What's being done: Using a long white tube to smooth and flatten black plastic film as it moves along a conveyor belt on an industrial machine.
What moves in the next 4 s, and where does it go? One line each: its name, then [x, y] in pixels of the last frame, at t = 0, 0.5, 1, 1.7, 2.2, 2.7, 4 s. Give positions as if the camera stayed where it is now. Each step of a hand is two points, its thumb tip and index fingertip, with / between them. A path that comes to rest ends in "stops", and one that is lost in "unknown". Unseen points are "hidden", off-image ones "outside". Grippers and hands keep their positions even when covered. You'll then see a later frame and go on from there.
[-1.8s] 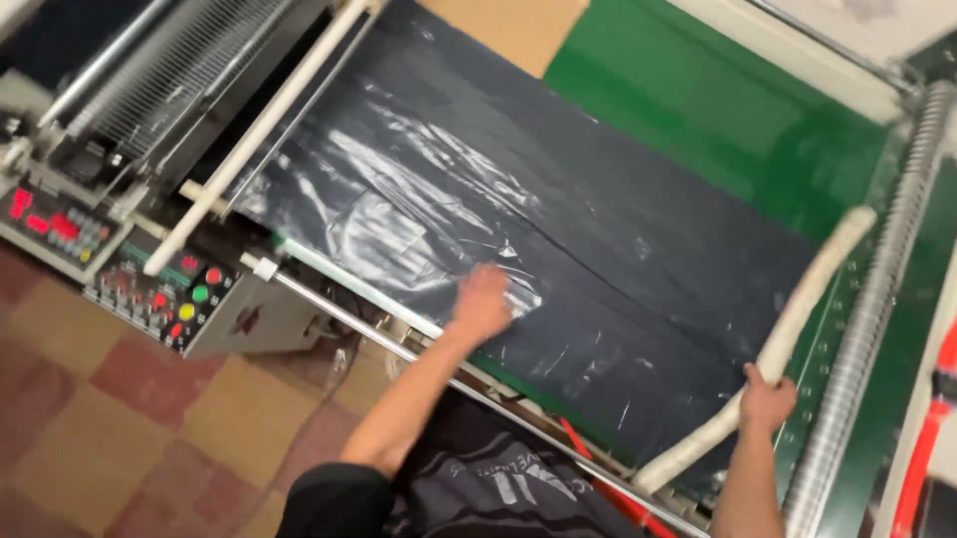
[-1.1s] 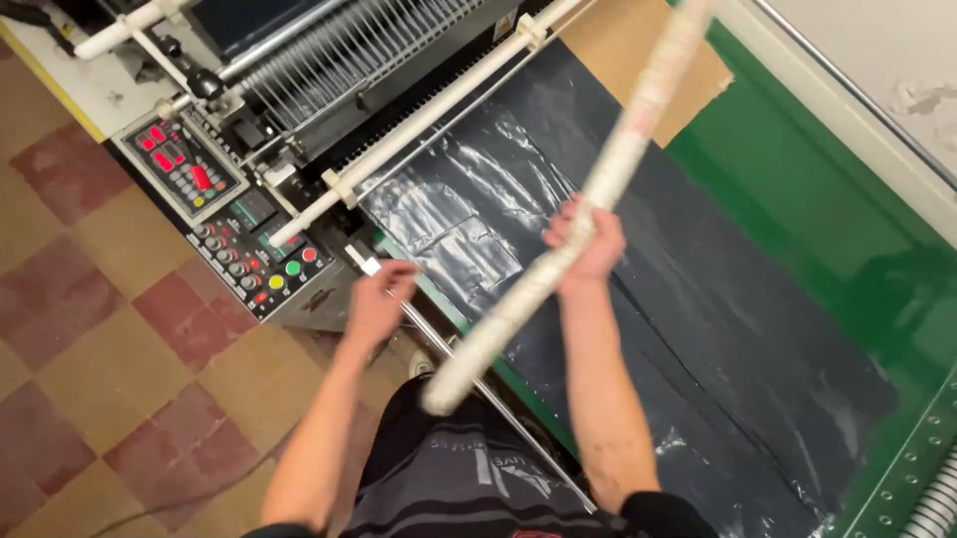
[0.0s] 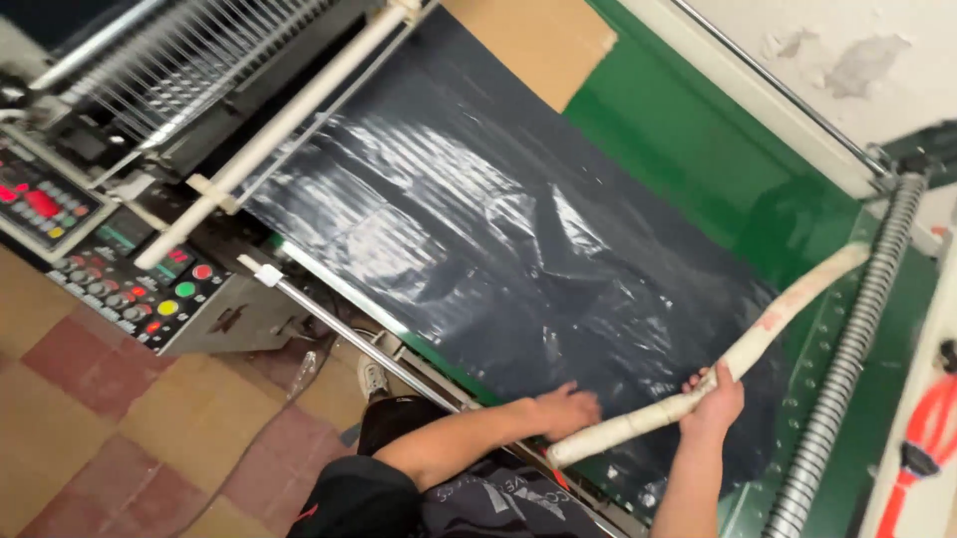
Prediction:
long white tube: [725, 371] [450, 182] [458, 235] [695, 364] [400, 180] [505, 252] [407, 128]
black plastic film: [516, 254] [516, 254] [516, 254] [516, 254] [516, 254] [540, 288] [548, 271]
left hand: [571, 433]/[597, 415] [281, 293]/[283, 279] [325, 278]/[324, 264] [551, 430]/[553, 429] [295, 323]/[292, 308] [366, 280]/[373, 272] [268, 235]/[272, 230]
right hand: [718, 362]/[716, 367] [447, 170]/[442, 170] [464, 223]/[463, 222] [697, 357]/[683, 356] [396, 182]/[387, 174] [513, 244]/[510, 245] [392, 154]/[389, 152]

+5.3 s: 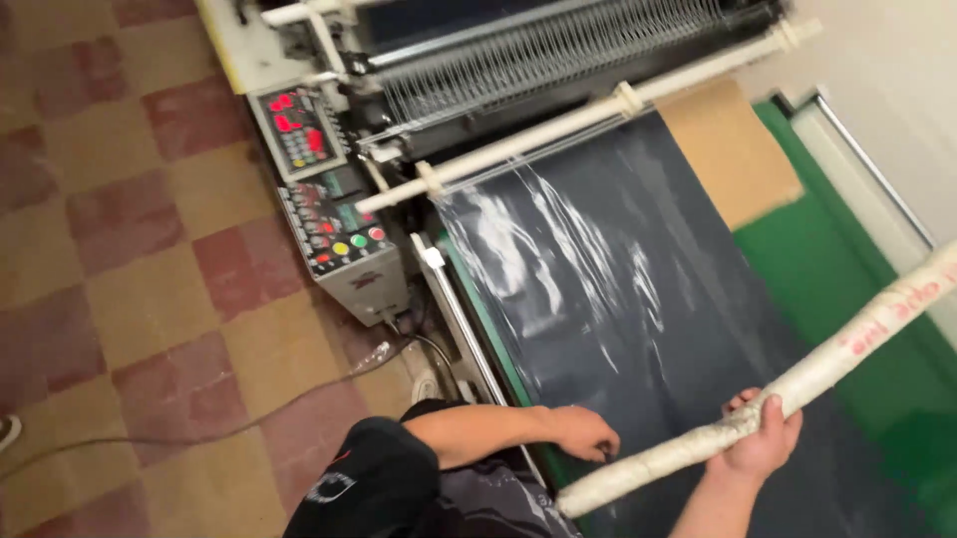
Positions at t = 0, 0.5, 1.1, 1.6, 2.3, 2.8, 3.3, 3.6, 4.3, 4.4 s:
long white tube: [770, 403] [601, 206] outside [780, 408] [647, 241] outside outside outside [536, 367] [485, 397]
black plastic film: [636, 329] [636, 329] [641, 358] [673, 364] stops
left hand: [607, 460]/[614, 455] [508, 308]/[506, 303] [573, 339]/[577, 321] [580, 385]/[602, 364] [504, 295]/[504, 274] [539, 352]/[552, 347] [586, 508]/[607, 514] [568, 437]/[575, 444] [532, 390]/[541, 389] [534, 389]/[543, 387]
right hand: [776, 397]/[785, 389] [616, 194]/[597, 189] outside [768, 393]/[769, 401] [649, 251]/[644, 240] outside outside outside [510, 503]/[543, 459] [478, 529]/[511, 483]

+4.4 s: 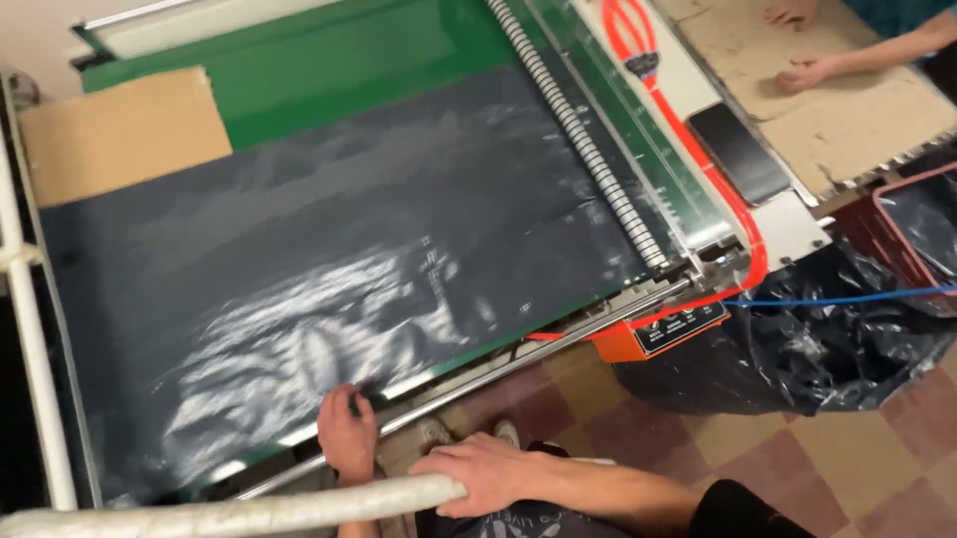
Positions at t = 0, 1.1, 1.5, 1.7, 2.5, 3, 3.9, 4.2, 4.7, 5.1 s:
long white tube: [314, 508] [115, 405] [51, 430] [49, 406] [529, 139] [392, 196] [271, 274] [210, 312] [382, 233] [565, 161]
black plastic film: [344, 276] [344, 276] [344, 276] [344, 276] [304, 255] [206, 312] [206, 312] [206, 312] [312, 269] [276, 284]
left hand: [359, 399]/[357, 389] [330, 403]/[315, 392] [332, 399]/[315, 395] [331, 399]/[322, 389] [400, 370]/[393, 341] [385, 380]/[376, 357] [319, 404]/[304, 402] [301, 415]/[295, 406] [292, 429]/[283, 423] [385, 377]/[372, 353]
right hand: [442, 507]/[410, 465] [86, 376]/[62, 348] [23, 423]/[19, 389] [19, 401]/[28, 368] [516, 148]/[524, 136] [386, 200]/[388, 189] [256, 265]/[254, 255] [187, 302]/[186, 283] [377, 237]/[380, 222] [552, 166]/[562, 151]

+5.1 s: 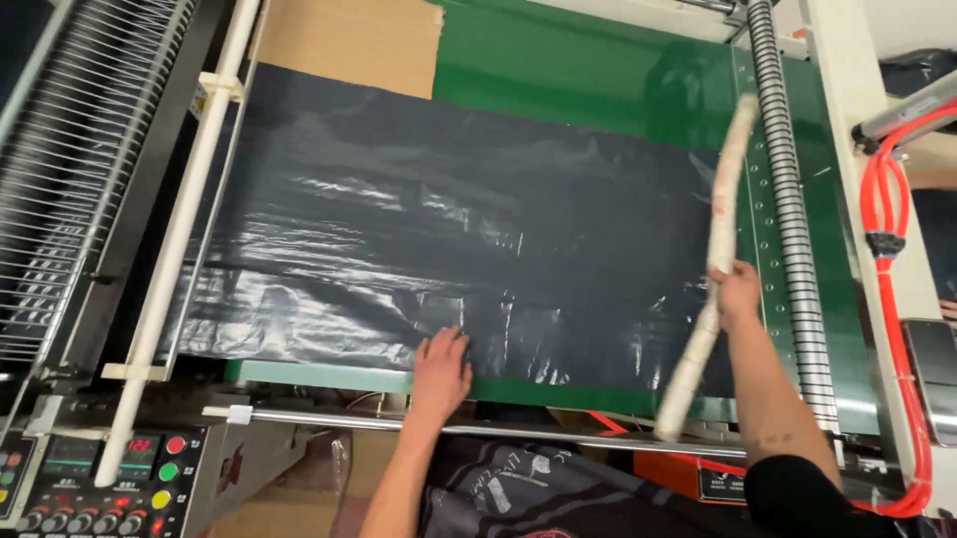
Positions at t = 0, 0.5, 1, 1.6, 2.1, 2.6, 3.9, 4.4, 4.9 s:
long white tube: [719, 269] [515, 207] [341, 238] [723, 269] [617, 218] [407, 271] [616, 230] [389, 277] [710, 252]
black plastic film: [464, 239] [464, 239] [464, 239] [480, 249] [567, 255] [567, 255] [567, 255] [567, 255] [498, 246]
left hand: [465, 368]/[465, 340] [435, 368]/[436, 360] [433, 372]/[437, 367] [532, 372]/[521, 336] [527, 381]/[516, 360] [387, 390]/[363, 383] [517, 354]/[519, 341] [357, 434]/[350, 427] [442, 295]/[407, 276]
right hand: [705, 267]/[720, 258] [509, 203]/[514, 193] [341, 229]/[348, 218] [715, 268]/[733, 264] [615, 226]/[618, 211] [406, 276]/[402, 239] [605, 237]/[618, 207] [397, 251]/[398, 245] [701, 250]/[716, 244]

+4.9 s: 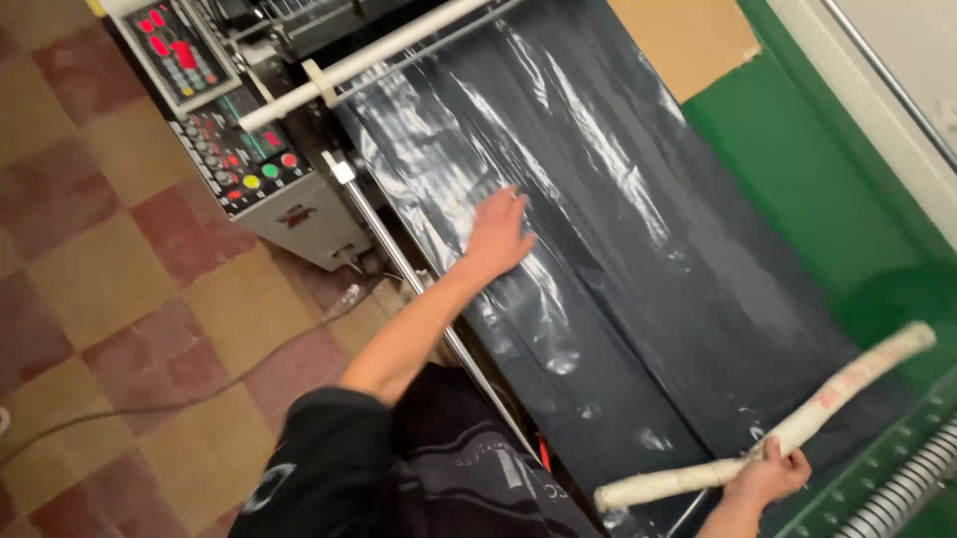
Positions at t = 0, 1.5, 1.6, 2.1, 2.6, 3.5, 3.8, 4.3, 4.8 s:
long white tube: [778, 441] [764, 427] [788, 469] [772, 363] [549, 197] [779, 428] [734, 359] [543, 168] [715, 377]
black plastic film: [606, 262] [603, 262] [602, 265] [629, 265] [629, 265] [629, 265] [629, 265] [629, 265] [585, 262]
left hand: [534, 240]/[525, 201] [498, 275]/[503, 264] [533, 265]/[536, 243] [572, 329]/[582, 301] [460, 294]/[464, 275] [628, 373]/[648, 332] [591, 351]/[604, 310] [412, 254]/[410, 236] [452, 233]/[454, 218]
right hand: [772, 432]/[790, 440] [759, 417]/[768, 418] [784, 456]/[803, 461] [762, 360]/[785, 351] [549, 190]/[575, 160] [758, 424]/[797, 427] [728, 354]/[754, 341] [547, 155]/[572, 135] [696, 374]/[707, 366]

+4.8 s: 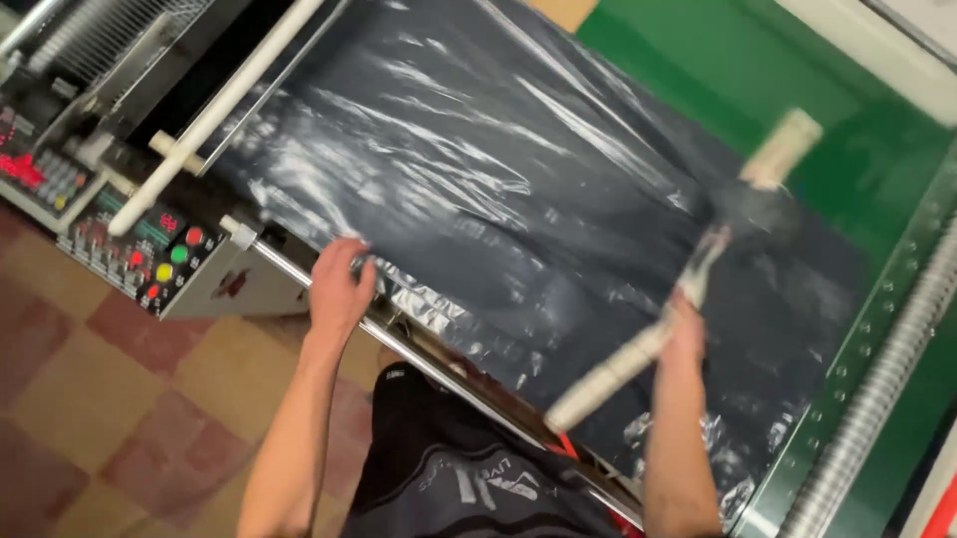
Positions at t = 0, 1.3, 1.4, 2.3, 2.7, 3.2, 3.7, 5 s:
long white tube: [689, 291] [328, 80] [354, 93] [766, 376] [628, 247] [405, 134] [773, 416] [528, 200]
black plastic film: [531, 224] [562, 240] [562, 240] [562, 240] [562, 240] [562, 240] [524, 225] [540, 241]
left hand: [372, 260]/[368, 245] [327, 251]/[330, 242] [321, 243]/[324, 237] [613, 386]/[629, 376] [426, 289]/[435, 275] [282, 248]/[283, 240] [473, 235]/[458, 204] [363, 263]/[368, 246]
right hand: [670, 294]/[679, 283] [326, 128]/[357, 93] [352, 150]/[384, 118] [745, 372]/[784, 373] [599, 254]/[641, 228] [396, 169]/[428, 138] [760, 398]/[790, 403] [510, 218]/[540, 193]

